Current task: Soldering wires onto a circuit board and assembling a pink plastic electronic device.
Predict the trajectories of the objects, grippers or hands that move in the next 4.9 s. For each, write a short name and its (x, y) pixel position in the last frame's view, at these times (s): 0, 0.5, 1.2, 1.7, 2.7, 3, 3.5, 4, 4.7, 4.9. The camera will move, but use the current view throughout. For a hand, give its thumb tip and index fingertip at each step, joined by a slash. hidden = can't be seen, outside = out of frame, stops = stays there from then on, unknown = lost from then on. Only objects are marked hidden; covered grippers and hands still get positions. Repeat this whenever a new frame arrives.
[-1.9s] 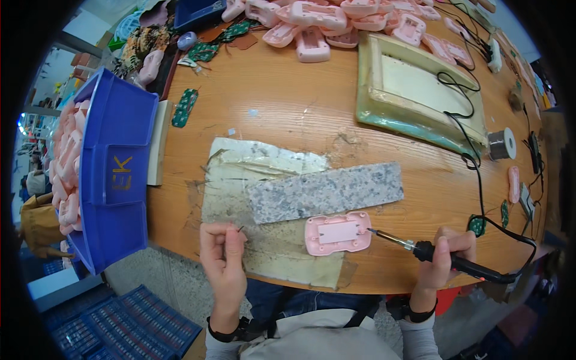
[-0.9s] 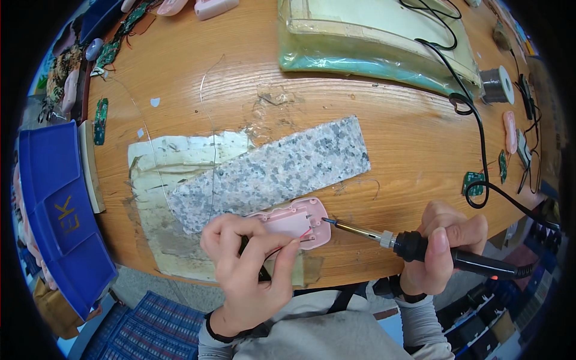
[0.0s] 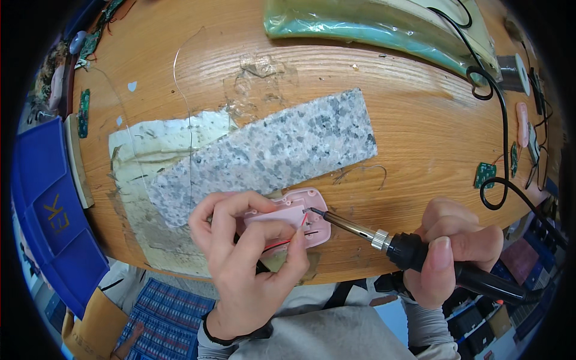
black soldering iron: (418, 255) (413, 251) (412, 255) (414, 250) (424, 256) (424, 262) (429, 266) (417, 268) stops
left hand: (290, 238)/(284, 236) (289, 237)/(282, 236) (286, 236)/(279, 237) (285, 236)/(278, 236) (287, 236)/(279, 236) (284, 240)/(273, 239) (279, 246)/(270, 241) (275, 244)/(265, 241) (285, 241)/(278, 238) (287, 241)/(279, 236)
right hand: (419, 245)/(447, 241) (415, 244)/(443, 238) (425, 257)/(446, 249) (429, 259)/(448, 223) (446, 258)/(453, 242) (447, 261)/(456, 259) (466, 256)/(467, 256) (431, 268)/(457, 255) (421, 260)/(455, 253) (414, 264)/(450, 253)

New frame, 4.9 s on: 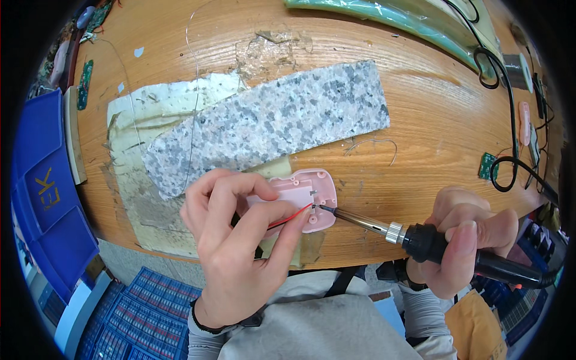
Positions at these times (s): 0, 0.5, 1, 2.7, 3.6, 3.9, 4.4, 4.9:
black soldering iron: (430, 245) (424, 244) (418, 255) (437, 244) (432, 235) (434, 235) (428, 232) (430, 233)
green circuit board with red and black wires: (248, 236) (249, 234) (250, 233) (236, 225) (242, 216) (245, 215) (246, 216) (254, 234)
left hand: (292, 218)/(285, 210) (285, 218)/(277, 214) (285, 218)/(277, 213) (286, 219)/(283, 206) (281, 213)/(283, 201) (282, 212)/(284, 200) stops
right hand: (431, 242)/(468, 229) (427, 237)/(464, 228) (434, 245)/(453, 249) (456, 239)/(476, 238) (462, 220)/(471, 227) (465, 227)/(482, 201) (447, 225)/(473, 213) (442, 222)/(463, 221)

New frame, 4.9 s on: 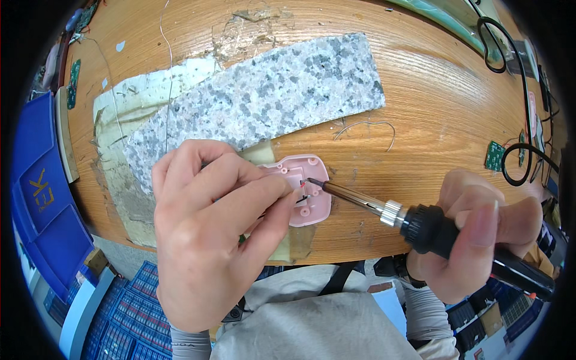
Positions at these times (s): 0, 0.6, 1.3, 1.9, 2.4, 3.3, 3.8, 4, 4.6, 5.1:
black soldering iron: (434, 233) (444, 232) (445, 230) (471, 214) (502, 161) (506, 146) (504, 153) (507, 156) stops
pink plastic shell: (290, 187) (292, 188) (291, 188) (295, 237) (193, 225) hidden hidden hidden hidden hidden
green circuit board with red and black wires: (236, 229) (237, 232) (236, 232) (252, 268) (197, 236) hidden hidden hidden hidden hidden
pink plastic shell: hidden hidden hidden hidden hidden hidden hidden (97, 13) (279, 176) (269, 186)
thin solder wire: (170, 85) (170, 85) (170, 85) (170, 85) hidden hidden hidden hidden hidden (221, 30)
left hand: (268, 201)/(268, 189) (271, 201)/(268, 192) (266, 201)/(266, 191) (295, 265)/(291, 202) (181, 218)/(188, 210) (155, 267)/(166, 254) outside (88, 50)/(83, 48) (247, 227)/(246, 210) (204, 6)/(194, 0)
right hand: (449, 220)/(473, 219) (470, 210)/(490, 220) (479, 205)/(496, 227) (505, 186)/(504, 222) (530, 148)/(537, 150) (527, 119)/(516, 129) (526, 141)/(509, 143) (531, 145)/(515, 153) (536, 150)/(522, 158) (534, 146)/(521, 155)

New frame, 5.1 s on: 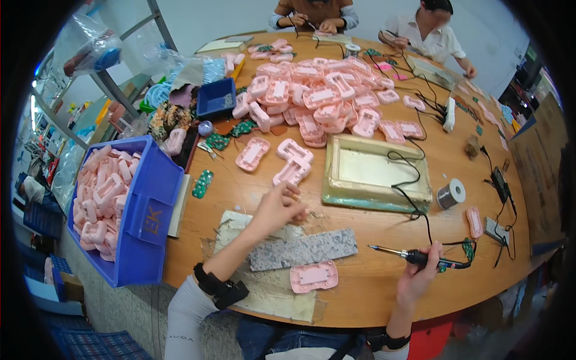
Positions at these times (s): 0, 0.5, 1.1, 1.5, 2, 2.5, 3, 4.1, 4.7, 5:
black soldering iron: (421, 258) (414, 268) (391, 280) (382, 276) (395, 278) (425, 258) (396, 247) (375, 183) (369, 182) (368, 184)
pink plastic shell: (314, 276) (314, 276) (320, 275) (321, 278) (313, 281) (315, 277) (315, 279) (304, 278) (298, 285) (294, 286)
thin solder wire: (301, 211) (279, 255) (301, 282) (306, 284) (299, 294) (267, 295) hidden hidden hidden hidden
left hand: (302, 203)/(296, 194) (284, 258)/(281, 254) (314, 287)/(313, 280) (316, 290)/(314, 283) (301, 301)/(301, 293) (302, 300)/(299, 278) (307, 297)/(304, 282) (297, 295)/(295, 268) (292, 305)/(286, 274) (289, 306)/(282, 274)
right hand: (438, 245)/(430, 253) (433, 252)/(428, 258) (401, 267)/(406, 276) (395, 268)/(401, 274) (413, 263)/(415, 269) (447, 259)/(433, 254) (391, 255)/(392, 243) (357, 206)/(372, 175) (357, 202)/(367, 172) (371, 221)/(391, 184)

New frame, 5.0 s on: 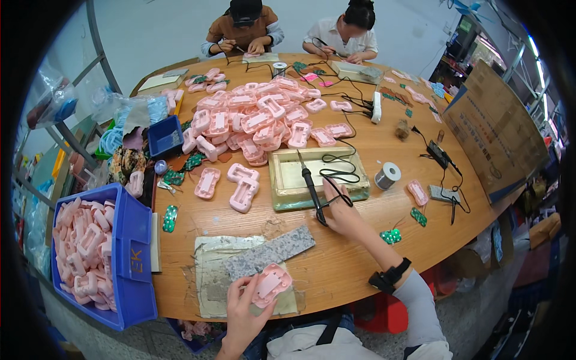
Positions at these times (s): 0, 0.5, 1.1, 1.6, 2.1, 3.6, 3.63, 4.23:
pink plastic shell: (270, 285) (277, 251) (299, 265) (325, 270) (335, 272) (311, 292) (312, 291) (337, 262)
left hand: (272, 303)/(257, 277) (286, 269)/(267, 242) (288, 264)/(295, 256) (313, 283)/(305, 258) (317, 291)/(297, 260) (321, 330)/(304, 276) (324, 327)/(306, 276) (329, 254)/(336, 255)
right hand: (319, 216)/(328, 180) (357, 248)/(357, 225) (336, 241)/(330, 228) (338, 268)/(340, 253) (348, 276)/(352, 255) (326, 311)/(325, 299) (326, 310)/(325, 297) (354, 266)/(354, 254)

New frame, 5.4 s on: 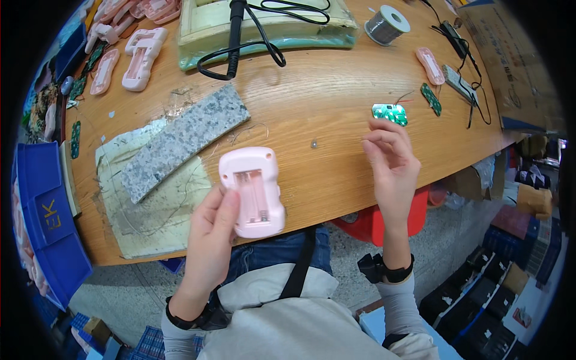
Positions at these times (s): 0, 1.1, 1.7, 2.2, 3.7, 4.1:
pink plastic shell: (252, 192) (271, 212) (270, 212) (274, 213) (252, 235) (253, 244)
small metal battery contact: (364, 139) (295, 201) (285, 198) (283, 198) hidden hidden
left hand: (229, 192)/(249, 179) (272, 226)/(265, 220) (275, 223)/(264, 226) (274, 218)/(265, 229) (267, 243)/(250, 217) (266, 253)/(248, 228)
right hand: (370, 139)/(370, 134) (300, 206)/(303, 193) (295, 200)/(300, 178) (303, 200)/(294, 177) (276, 236)/(265, 217) (280, 249)/(264, 233)

